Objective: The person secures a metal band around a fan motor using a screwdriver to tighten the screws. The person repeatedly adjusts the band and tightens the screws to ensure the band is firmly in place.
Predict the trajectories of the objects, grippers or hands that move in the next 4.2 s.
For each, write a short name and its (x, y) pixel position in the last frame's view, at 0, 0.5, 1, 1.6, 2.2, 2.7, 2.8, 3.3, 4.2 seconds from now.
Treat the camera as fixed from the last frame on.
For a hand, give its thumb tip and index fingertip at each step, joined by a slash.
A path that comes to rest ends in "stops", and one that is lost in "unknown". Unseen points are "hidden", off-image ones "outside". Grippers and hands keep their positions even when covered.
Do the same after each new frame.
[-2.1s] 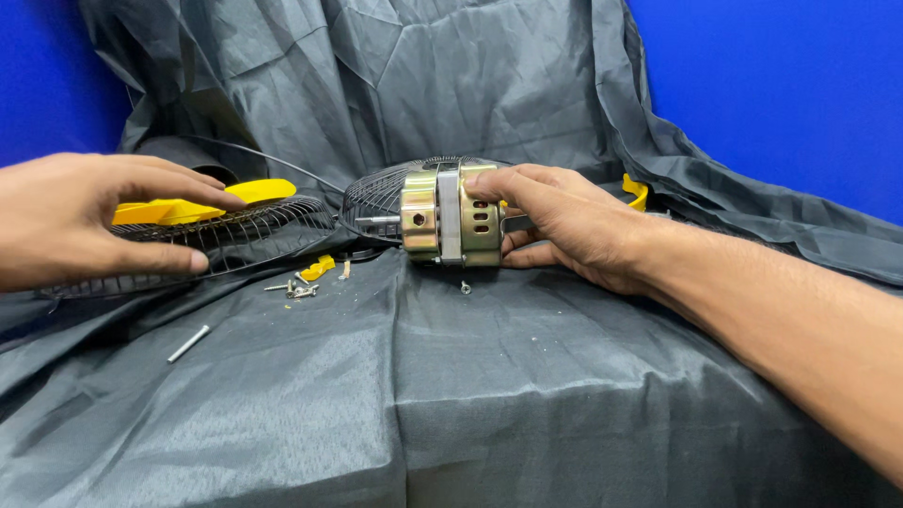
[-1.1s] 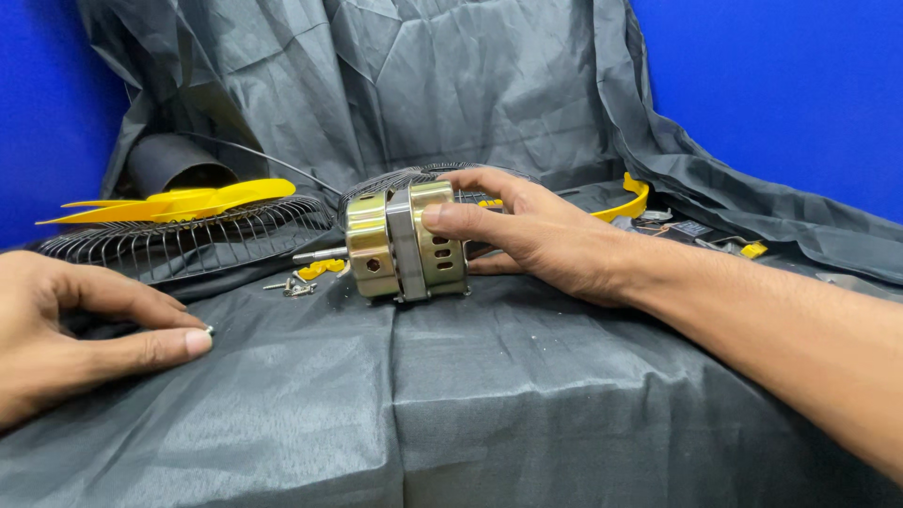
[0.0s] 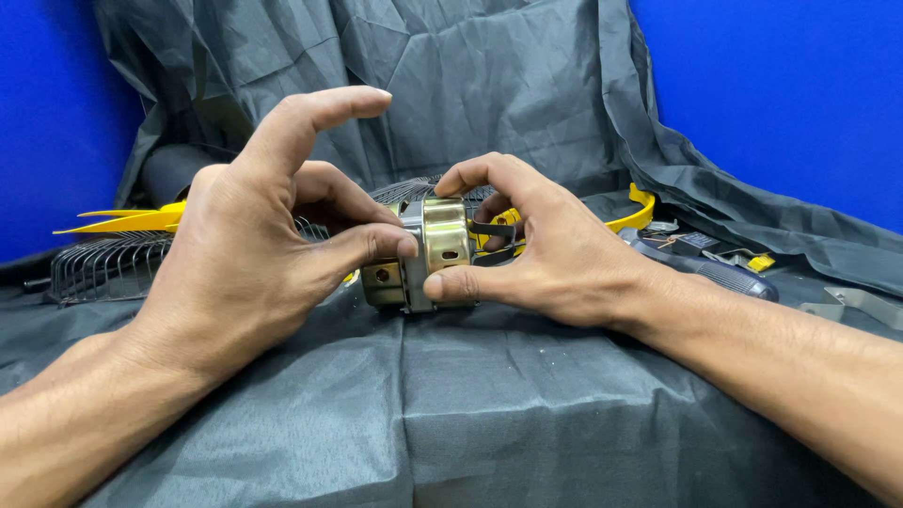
left hand: (404, 243)/(378, 101) (407, 243)/(386, 120) (410, 251)/(395, 154) (397, 270)/(372, 163) (394, 268)/(387, 184) (395, 269)/(390, 193) (393, 263)/(388, 196) (399, 266)/(378, 173) (400, 282)/(416, 215)
right hand: (435, 291)/(444, 193) (433, 273)/(427, 230) (433, 243)/(427, 225) (475, 226)/(479, 221) (455, 232)/(458, 223) (442, 245)/(442, 226) (445, 244)/(445, 224) (440, 277)/(445, 199) (459, 227)/(465, 217)

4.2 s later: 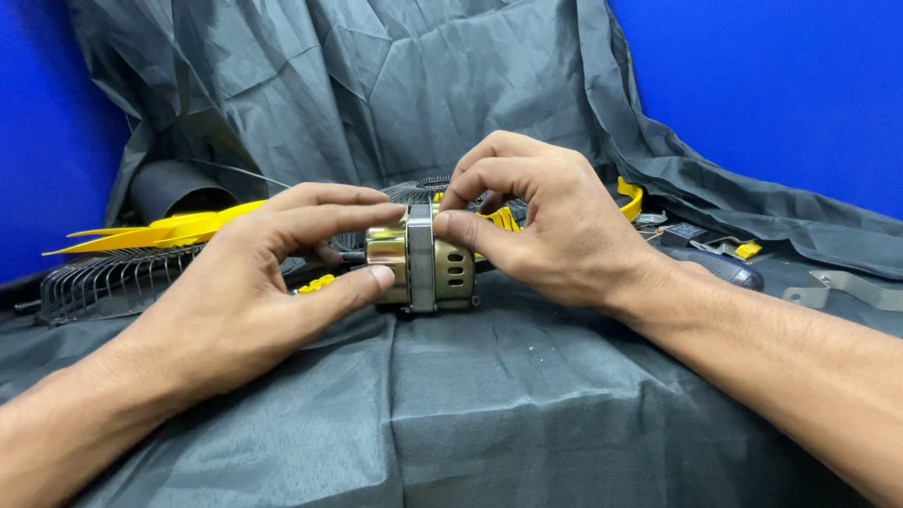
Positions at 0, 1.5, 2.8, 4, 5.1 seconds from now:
brass-colored fan motor: (420, 258) (274, 146) (423, 259) (434, 251) (445, 250)
left hand: (388, 282)/(402, 214) (285, 148)/(275, 134) (416, 332)/(407, 190) (386, 287)/(380, 200) (357, 282)/(371, 218)
right hand: (445, 225)/(451, 215) (466, 287)/(463, 280) (457, 189)/(466, 249) (462, 212)/(450, 260) (466, 293)/(444, 218)

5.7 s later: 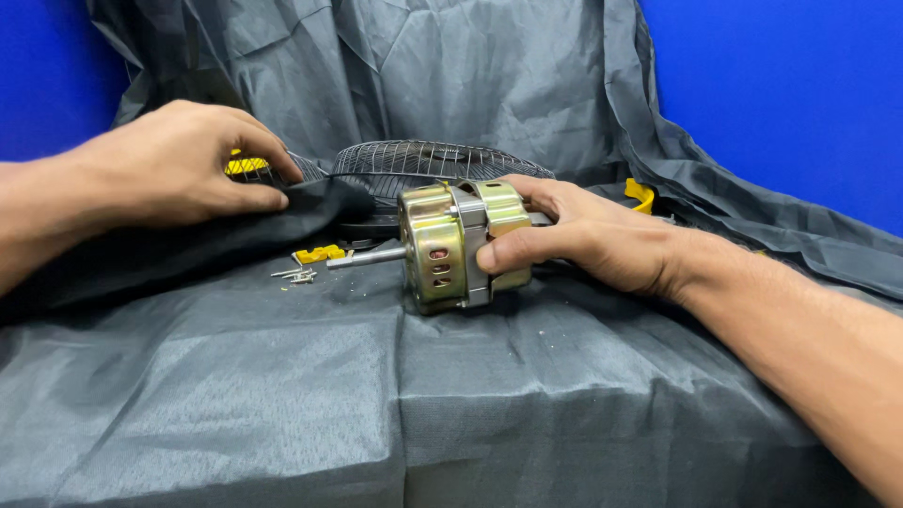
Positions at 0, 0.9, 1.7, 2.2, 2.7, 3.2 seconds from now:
domed black wire fan guard with center cap: (442, 168) (438, 155) (444, 134) (452, 123) (430, 147) (435, 148)
round black plastic base: hidden hidden (376, 215) (381, 157) hidden hidden
left hand: (289, 208)/(297, 173) (222, 222)/(286, 212) (372, 215)/(366, 197) (366, 145)/(353, 154) (426, 209)/(415, 187) (399, 237)/(401, 204)
right hand: (494, 257)/(463, 215) (498, 85)/(454, 161) (491, 80)/(465, 127) (532, 69)/(492, 101) (480, 116)/(455, 160) (499, 116)/(475, 159)

